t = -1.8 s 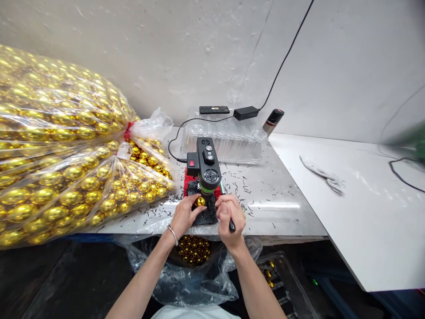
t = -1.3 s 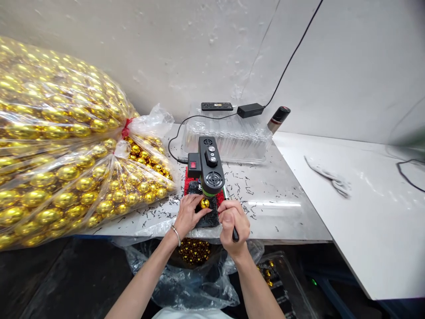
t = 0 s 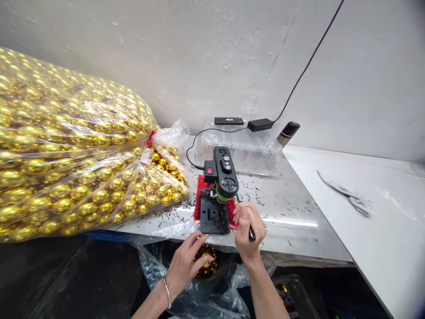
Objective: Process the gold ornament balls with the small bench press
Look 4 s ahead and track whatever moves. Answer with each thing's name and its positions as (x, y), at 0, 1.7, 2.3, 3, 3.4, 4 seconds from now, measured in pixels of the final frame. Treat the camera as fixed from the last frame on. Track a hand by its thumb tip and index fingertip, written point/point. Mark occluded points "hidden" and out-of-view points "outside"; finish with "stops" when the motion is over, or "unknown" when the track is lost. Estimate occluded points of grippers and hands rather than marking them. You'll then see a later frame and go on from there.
black press lever handle: (252, 233) (247, 234) (248, 235) (248, 235) (248, 235) (258, 225)
gold ornament ball: hidden hidden (179, 193) (192, 211) (190, 210) (203, 207)
gold ornament ball: hidden hidden (170, 204) (186, 226) (182, 223) (194, 220)
right hand: (243, 212)/(235, 225) (240, 215)/(235, 227) (240, 215)/(235, 228) (240, 216)/(235, 228) (240, 216)/(234, 228) (247, 202)/(241, 218)

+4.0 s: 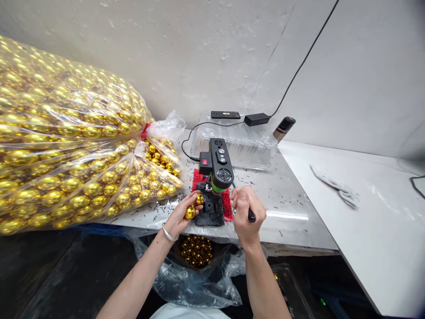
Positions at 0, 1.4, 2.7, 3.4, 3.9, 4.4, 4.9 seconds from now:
black press lever handle: (251, 215) (240, 228) (244, 223) (245, 224) (245, 225) (236, 229) (243, 227)
gold ornament ball: (199, 200) (211, 204) hidden hidden hidden hidden hidden
gold ornament ball: (190, 213) hidden (190, 263) (198, 206) (209, 201) stops
left hand: (200, 196)/(200, 191) (214, 209)/(212, 199) (198, 245)/(200, 252) (202, 207)/(201, 204) (211, 205)/(208, 196) (214, 209)/(213, 199) (214, 208)/(213, 198)
right hand: (241, 194)/(235, 210) (233, 211)/(227, 219) (237, 203)/(231, 217) (237, 205)/(231, 217) (236, 206)/(230, 218) (233, 213)/(225, 221) (237, 207)/(229, 218)

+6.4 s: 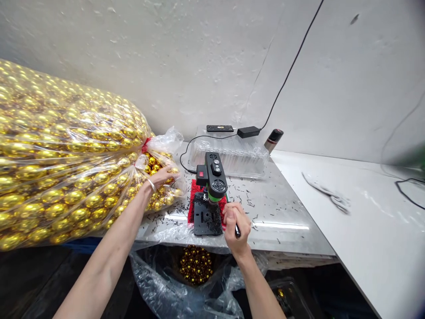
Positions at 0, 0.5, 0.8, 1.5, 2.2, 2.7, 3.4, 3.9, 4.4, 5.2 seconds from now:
black press lever handle: (237, 230) (238, 232) (237, 231) (238, 231) (231, 236) (228, 237) (239, 230) (238, 231) (238, 231) (236, 234)
gold ornament ball: hidden (167, 207) (188, 221) (206, 213) (209, 213) (209, 213) hidden hidden hidden hidden
gold ornament ball: hidden (160, 221) (180, 234) hidden hidden hidden (189, 283) (196, 223) (197, 214) (209, 213)
left hand: (182, 176)/(177, 174) (168, 204)/(170, 200) (187, 217)/(191, 214) (209, 216)/(207, 208) (211, 217)/(208, 210) (211, 217)/(209, 211) (200, 260)/(199, 268) (199, 223)/(199, 214) (198, 211)/(197, 205) (213, 217)/(211, 209)
right hand: (230, 213)/(226, 226) (231, 213)/(226, 225) (231, 213)/(226, 225) (230, 213)/(225, 225) (227, 223)/(221, 229) (225, 224)/(219, 229) (231, 212)/(225, 224) (230, 213)/(225, 225) (230, 214)/(225, 226) (230, 218)/(223, 227)

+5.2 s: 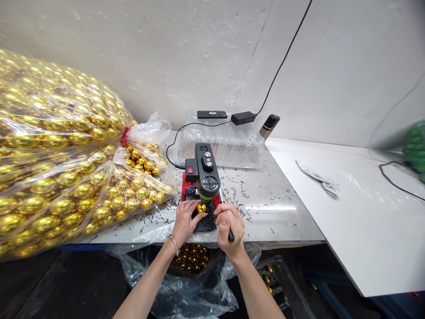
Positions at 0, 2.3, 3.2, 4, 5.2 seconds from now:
black press lever handle: (230, 235) (232, 232) (232, 233) (240, 222) (219, 235)
gold ornament ball: hidden hidden (186, 212) (194, 207) (202, 207)
gold ornament ball: hidden hidden (178, 224) (186, 221) hidden
right hand: (223, 217)/(216, 228) (224, 212)/(217, 226) (224, 212)/(218, 226) (228, 200)/(223, 216) (218, 224)/(211, 227)

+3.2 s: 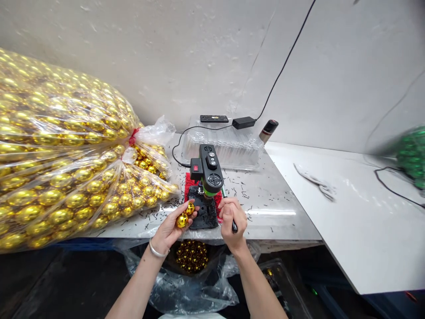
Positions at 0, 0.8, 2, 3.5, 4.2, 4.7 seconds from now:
black press lever handle: (234, 226) (243, 215) (222, 230) (235, 226) stops
gold ornament ball: (190, 209) (197, 205) (205, 206) hidden hidden hidden
gold ornament ball: (182, 221) (190, 218) hidden (191, 219) (193, 206) (202, 204)
left hand: (188, 205)/(194, 201) (204, 205)/(200, 200) (208, 210)/(207, 206) (188, 216)/(192, 212) (192, 204)/(192, 200) (207, 209)/(203, 200)
right hand: (227, 208)/(222, 220) (231, 195)/(227, 210) (221, 219)/(214, 223) (227, 207)/(223, 220) stops

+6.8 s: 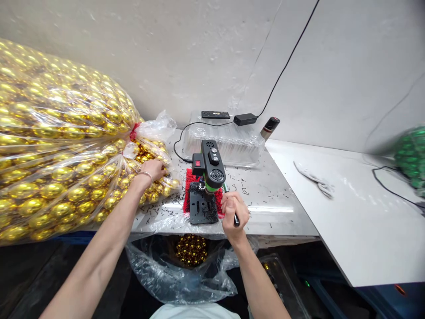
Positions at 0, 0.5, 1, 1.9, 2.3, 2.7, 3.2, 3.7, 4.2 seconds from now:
black press lever handle: (236, 219) (235, 220) (236, 220) (240, 215) (240, 217) (239, 219) (237, 221) (228, 225) (236, 220)
gold ornament ball: hidden hidden hidden (191, 204) (198, 201) (202, 201) stops
left hand: (167, 172)/(163, 173) (176, 178)/(169, 172) (173, 174)/(171, 174) (191, 199)/(192, 200) (204, 203)/(199, 194) (206, 205)/(203, 195) stops
right hand: (230, 201)/(224, 214) (229, 203)/(224, 215) (228, 203)/(224, 216) (232, 198)/(227, 212) (231, 199)/(225, 213) (231, 201)/(225, 213) (229, 204)/(223, 215) (226, 214)/(218, 218) (231, 203)/(224, 214)

